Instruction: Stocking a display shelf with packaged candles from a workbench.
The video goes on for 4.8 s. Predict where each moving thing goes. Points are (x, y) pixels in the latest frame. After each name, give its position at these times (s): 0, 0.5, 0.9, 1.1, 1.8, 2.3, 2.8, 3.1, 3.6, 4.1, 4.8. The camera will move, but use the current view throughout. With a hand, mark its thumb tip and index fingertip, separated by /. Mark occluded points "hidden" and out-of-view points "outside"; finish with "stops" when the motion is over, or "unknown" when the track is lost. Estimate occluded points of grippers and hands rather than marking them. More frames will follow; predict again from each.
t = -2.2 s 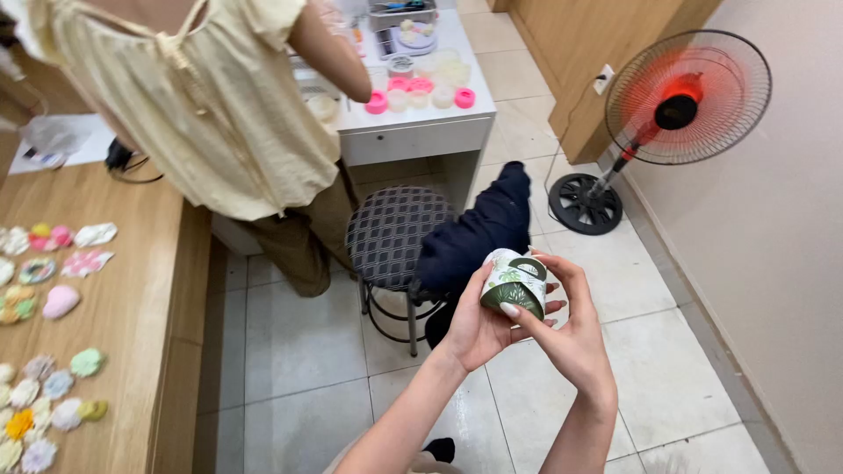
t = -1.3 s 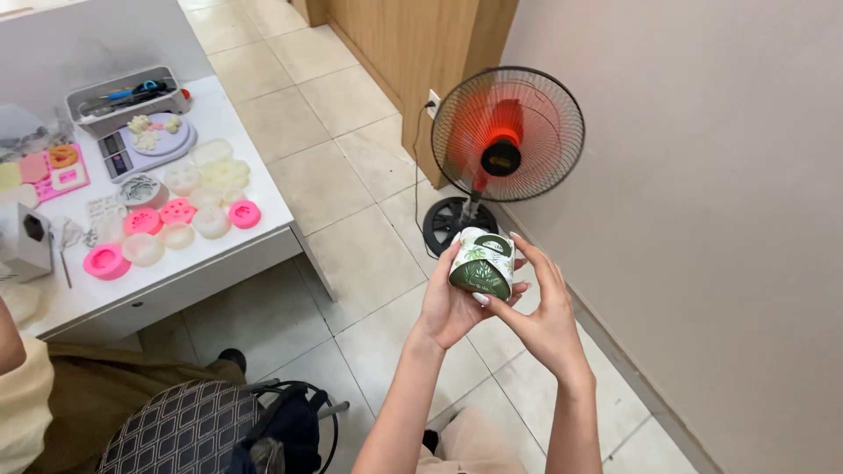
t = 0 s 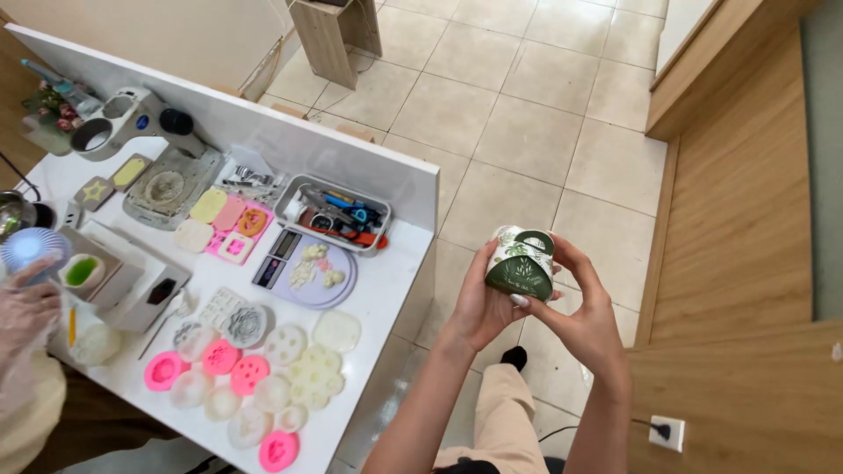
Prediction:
green and white leaf-print candle box: (520, 263) (544, 113) (556, 32) outside outside outside outside outside outside outside outside
left hand: (492, 239)/(543, 246) (522, 95)/(566, 103) (540, 16)/(575, 27) outside outside outside outside outside outside outside outside
right hand: (521, 301)/(551, 238) (545, 133)/(572, 87) (554, 43)/(578, 10) outside outside outside outside outside outside outside outside

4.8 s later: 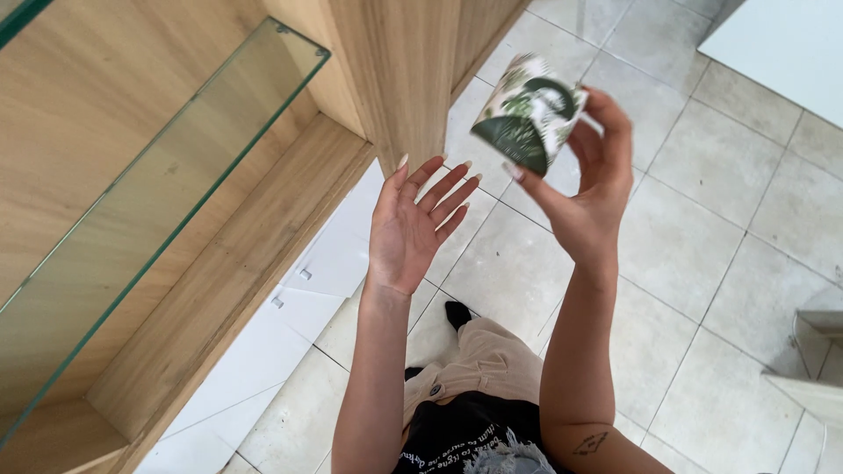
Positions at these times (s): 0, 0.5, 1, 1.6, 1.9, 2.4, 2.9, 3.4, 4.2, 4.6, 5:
green and white leaf-print candle box: (529, 116) (551, 117) (291, 331) outside outside outside outside (213, 315) (213, 315) hidden hidden
left hand: (402, 169)/(444, 160) (311, 165)/(360, 136) (239, 369)/(287, 322) outside outside outside outside outside (320, 365)/(351, 359) (460, 310)/(479, 313) (523, 215)/(546, 213)
right hand: (509, 169)/(580, 93) (530, 162)/(598, 108) (335, 360)/(294, 285) outside outside outside outside outside (334, 300)/(336, 301) (593, 282)/(582, 292) (779, 209)/(755, 222)

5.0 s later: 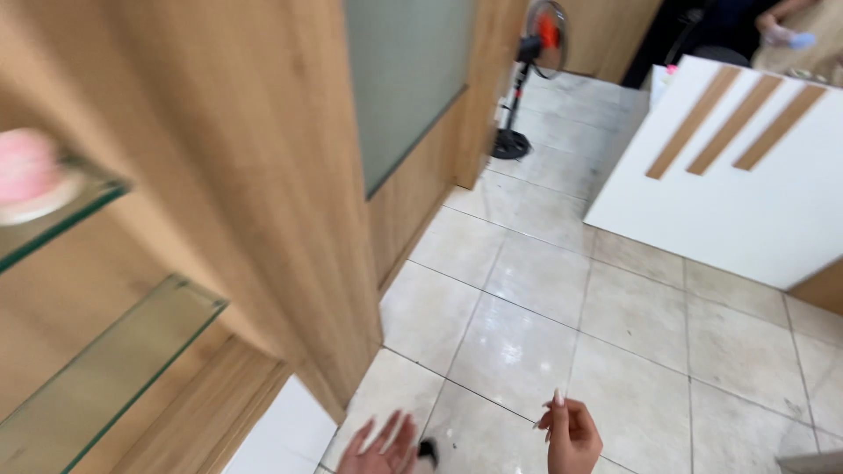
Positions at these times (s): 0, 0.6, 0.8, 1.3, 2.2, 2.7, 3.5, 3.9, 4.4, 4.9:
left hand: (372, 420)/(397, 413) (522, 272)/(544, 264) (541, 233)/(564, 228) (443, 190)/(458, 184) (561, 77)/(574, 79) (560, 41)/(570, 42) outside outside outside (781, 22)/(787, 25)
right hand: (559, 395)/(549, 408) (742, 375)/(724, 376) (744, 337)/(731, 338) (619, 202)/(611, 206) (635, 100)/(630, 103) (634, 59)/(629, 62) (707, 5)/(703, 8) (751, 8)/(748, 12) (792, 15)/(791, 22) (829, 39)/(827, 44)

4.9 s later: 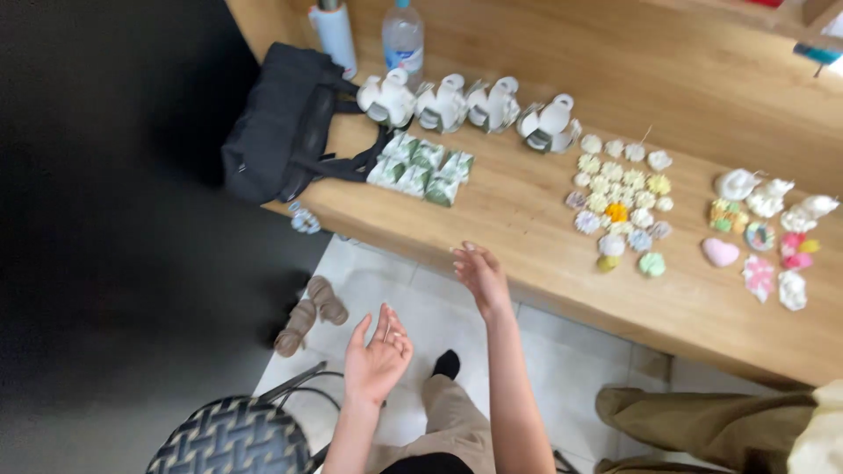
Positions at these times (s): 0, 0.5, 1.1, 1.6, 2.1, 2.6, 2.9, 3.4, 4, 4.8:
green and white leaf-print candle box: (441, 191) (441, 191) (432, 209) (522, 217) outside outside outside hidden hidden hidden
left hand: (365, 318)/(380, 306) (430, 270)/(446, 269) (419, 242)/(437, 253) (479, 254)/(493, 270) outside outside outside outside outside outside
right hand: (470, 250)/(463, 245) (477, 231)/(482, 229) (428, 227)/(437, 215) (516, 240)/(526, 243) outside outside outside unknown

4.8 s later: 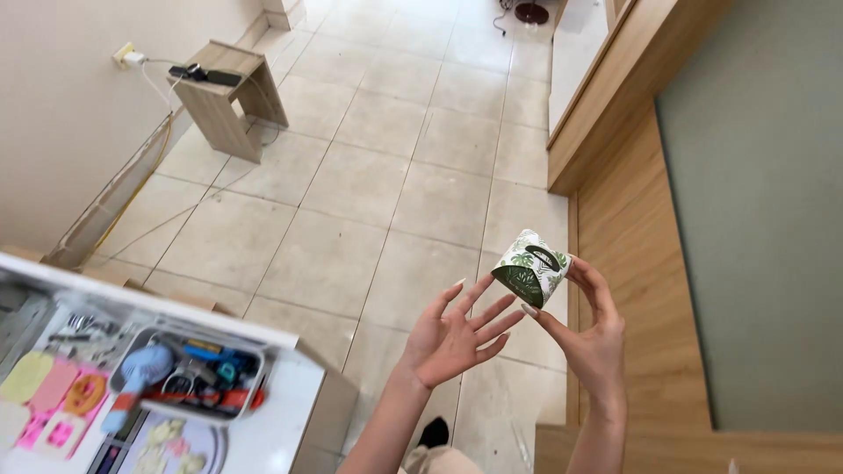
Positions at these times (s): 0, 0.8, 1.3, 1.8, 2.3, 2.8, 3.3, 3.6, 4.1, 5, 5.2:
green and white leaf-print candle box: (531, 269) outside outside outside outside outside outside outside outside outside outside
left hand: (458, 283)/(494, 275) (412, 87)/(427, 78) (424, 42)/(437, 37) (391, 17)/(400, 11) outside outside outside outside outside outside outside
right hand: (533, 311)/(571, 258) (486, 83)/(520, 51) outside outside outside outside outside outside outside outside outside

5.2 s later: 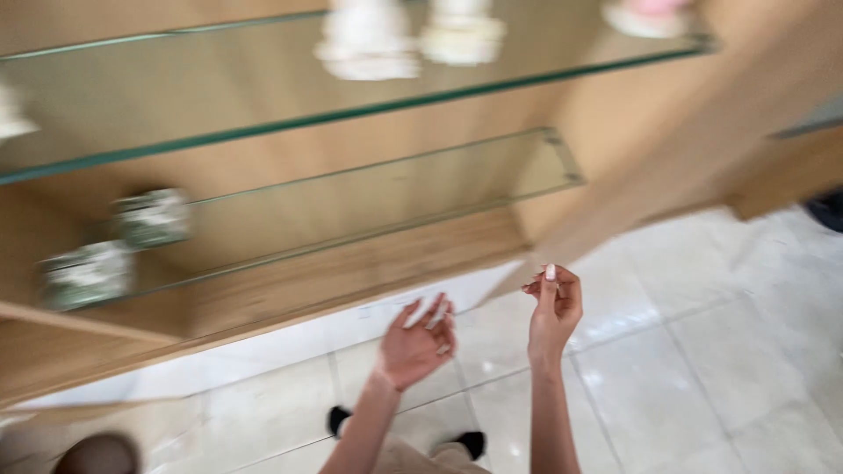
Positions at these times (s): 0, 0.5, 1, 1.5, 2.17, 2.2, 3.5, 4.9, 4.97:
left hand: (417, 301)/(439, 294) (625, 284)/(656, 270) outside outside outside outside outside outside outside
right hand: (553, 272)/(549, 269) outside outside outside outside outside outside outside outside

